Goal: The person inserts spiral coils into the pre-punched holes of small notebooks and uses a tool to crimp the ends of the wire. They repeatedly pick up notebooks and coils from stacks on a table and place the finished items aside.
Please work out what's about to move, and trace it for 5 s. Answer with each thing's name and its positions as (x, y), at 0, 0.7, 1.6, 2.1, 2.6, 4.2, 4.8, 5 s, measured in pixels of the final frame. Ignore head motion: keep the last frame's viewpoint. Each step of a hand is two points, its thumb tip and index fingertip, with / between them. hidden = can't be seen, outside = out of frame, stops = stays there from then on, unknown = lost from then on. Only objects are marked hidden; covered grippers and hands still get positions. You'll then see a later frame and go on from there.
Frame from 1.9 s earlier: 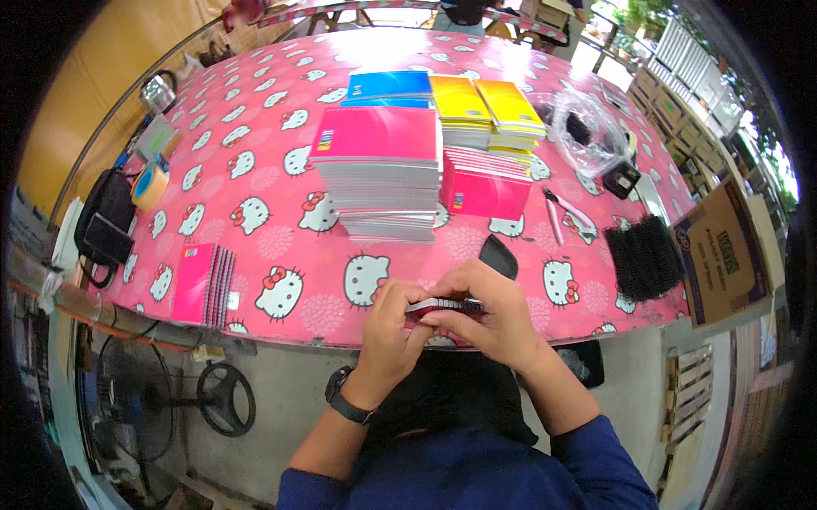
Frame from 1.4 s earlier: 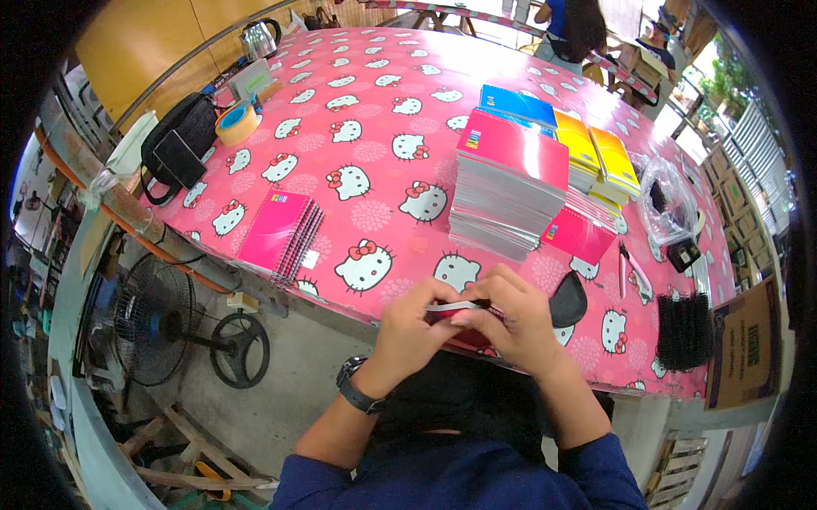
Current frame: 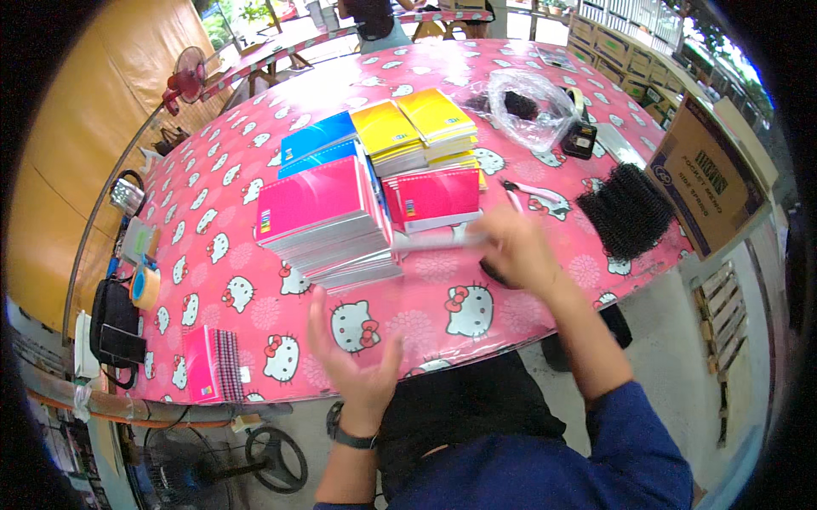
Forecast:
black rubber pad: (493, 270) (493, 270) (493, 270) (493, 270) (493, 270) (429, 313) hidden hidden
pink pocket notebook: (440, 238) (418, 328) (405, 323) (411, 326) (401, 333) (401, 339) hidden hidden
black spiral coil: hidden hidden hidden (472, 310) (486, 328) (450, 341) hidden hidden
left hand: (377, 327)/(328, 306) (424, 330)/(431, 313) (426, 323)/(431, 308) (433, 329)/(438, 315) (456, 339)/(449, 323) (414, 346)/(378, 331) (480, 347)/(463, 318) (471, 350)/(453, 318)
right hand: (472, 247)/(468, 232) (579, 213)/(589, 208) (518, 276)/(498, 259) (472, 319)/(464, 307) (491, 279)/(495, 258) (450, 311)/(437, 304) (430, 338)/(422, 324) (418, 350)/(415, 335)

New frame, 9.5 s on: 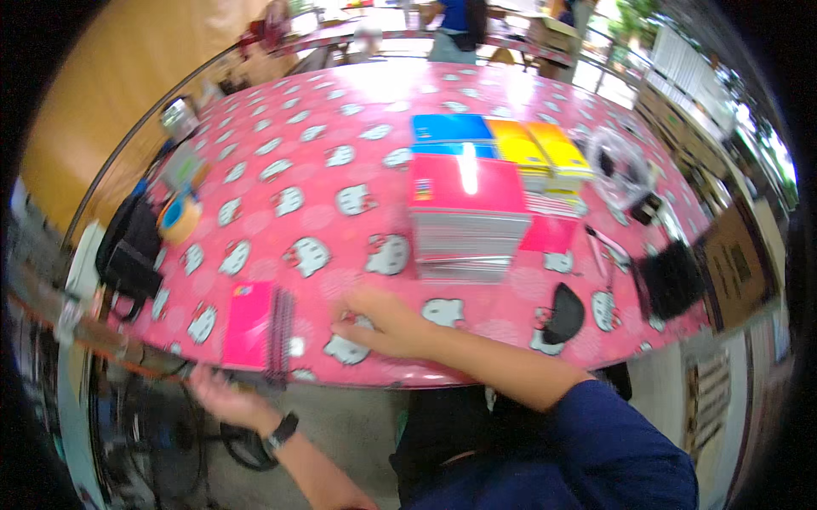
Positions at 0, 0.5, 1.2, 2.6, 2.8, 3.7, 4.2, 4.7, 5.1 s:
black rubber pad: (563, 315) (563, 315) (563, 315) (563, 315) (563, 315) (563, 315) (557, 313) (564, 345) (542, 338)
pink pocket notebook: (549, 233) (545, 222) (482, 339) (511, 343) (505, 342) (504, 346) (493, 349) stops
black spiral coil: hidden hidden hidden hidden hidden (544, 351) (546, 360) (544, 366) (531, 366)
left hand: (203, 386)/(197, 370) (415, 339)/(389, 325) (469, 349)/(448, 327) (501, 345)/(503, 325) (500, 342)/(503, 326) (509, 355)/(517, 344) (520, 366)/(525, 348) (503, 364)/(503, 350) (500, 367)/(504, 335)
right hand: (347, 327)/(351, 321) (563, 216)/(564, 207) (503, 325)/(500, 323) (548, 337)/(535, 316) (527, 345)/(516, 331) (537, 359)/(531, 337) (554, 337)/(552, 305) (583, 356)/(551, 338) (563, 359)/(539, 343)

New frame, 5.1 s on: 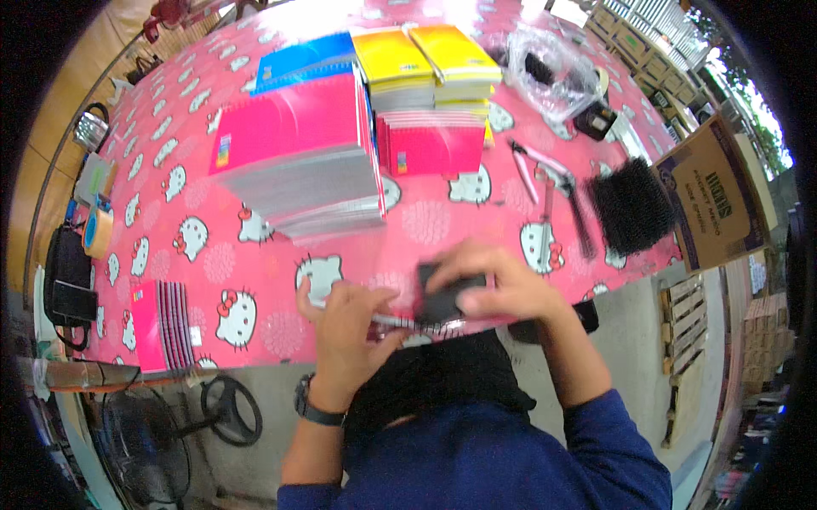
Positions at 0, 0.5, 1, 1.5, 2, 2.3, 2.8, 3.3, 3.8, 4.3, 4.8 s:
black rubber pad: (447, 293) (423, 305) (400, 314) (393, 283) (437, 234) stops
pink pocket notebook: (380, 319) (375, 308) (367, 316) (393, 311) (417, 297) (409, 298) (401, 306) (317, 338) (164, 350) (157, 325) (148, 328)
black spiral coil: (440, 328) (455, 323) (439, 327) (416, 315) (422, 292) (410, 290) hidden hidden hidden hidden hidden
left hand: (404, 329)/(396, 294) (385, 316)/(338, 285) (383, 323)/(347, 300) (393, 314)/(358, 297) (424, 304)/(395, 286) (417, 300)/(394, 280) (416, 304)/(392, 287) (356, 322)/(316, 309) (149, 353)/(132, 347) (140, 351)/(141, 335) (137, 365)/(140, 338)
right hand: (467, 328)/(440, 301) (436, 319)/(409, 297) (412, 324)/(390, 299) (399, 306)/(390, 273) (419, 312)/(408, 267) (410, 305)/(399, 277) (392, 323)/(389, 290) (316, 352)/(310, 323) (150, 291)/(139, 255) (155, 271)/(162, 274) (159, 279)/(159, 252)

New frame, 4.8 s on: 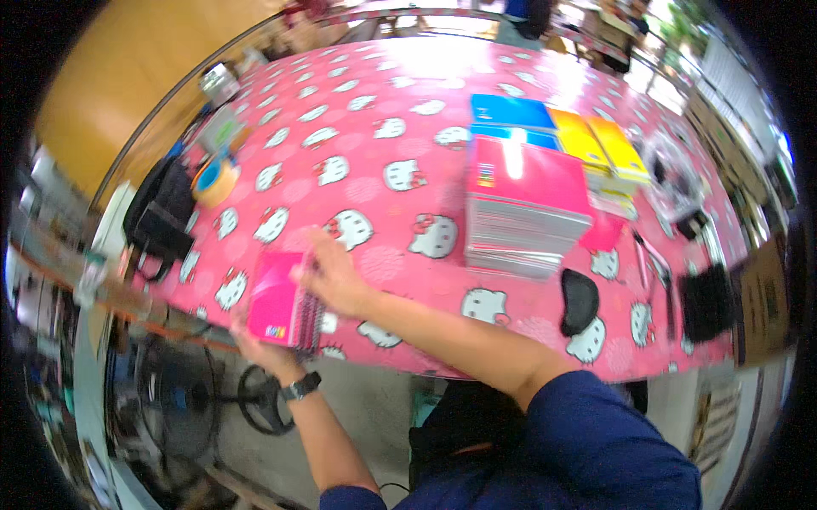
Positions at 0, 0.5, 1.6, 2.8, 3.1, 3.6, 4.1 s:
pink pocket notebook: (604, 231) (589, 228) (562, 341) (563, 344) (559, 347) (532, 347) (538, 346)
black spiral coil: (651, 306) (651, 306) (651, 306) (574, 355) (571, 363) (575, 368) (576, 370)
left hand: (233, 326)/(245, 301) (308, 396)/(275, 347) (541, 351)/(532, 315) (556, 354)/(566, 343) (570, 362)/(578, 348) (564, 370)/(568, 353) (561, 373)/(568, 356)
right hand: (311, 255)/(316, 229) (592, 236)/(594, 223) (567, 329)/(563, 320) (588, 364)/(582, 350) (584, 362)/(575, 339) (562, 337)/(564, 289) (565, 343)/(562, 295)

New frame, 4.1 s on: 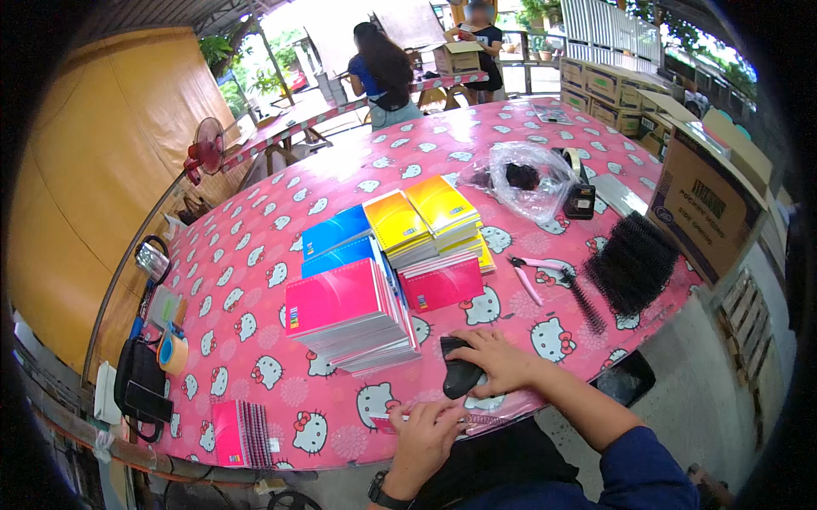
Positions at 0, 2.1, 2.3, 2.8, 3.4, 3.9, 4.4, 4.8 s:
black rubber pad: (460, 367) (449, 410) (436, 414) (421, 398) (474, 361) (475, 353) stops
pink pocket notebook: (415, 418) (414, 421) (418, 421) (424, 423) (429, 417) (425, 412) (429, 426) (391, 429)
black spiral coil: (492, 416) (439, 424) (439, 425) (457, 427) (431, 416) (432, 407) (443, 422) hidden
left hand: (464, 427)/(461, 412) (427, 426)/(394, 414) (424, 426)/(395, 415) (428, 424)/(397, 414) (431, 423)/(401, 409) (429, 416)/(415, 408) (432, 428)/(421, 418) (402, 425)/(390, 419)
right hand: (474, 396)/(451, 358) (463, 425)/(440, 406) (464, 418)/(435, 411) (432, 415)/(417, 396) (484, 377)/(480, 346) (430, 422)/(423, 401) (425, 440)/(431, 415) (394, 438)/(390, 419)

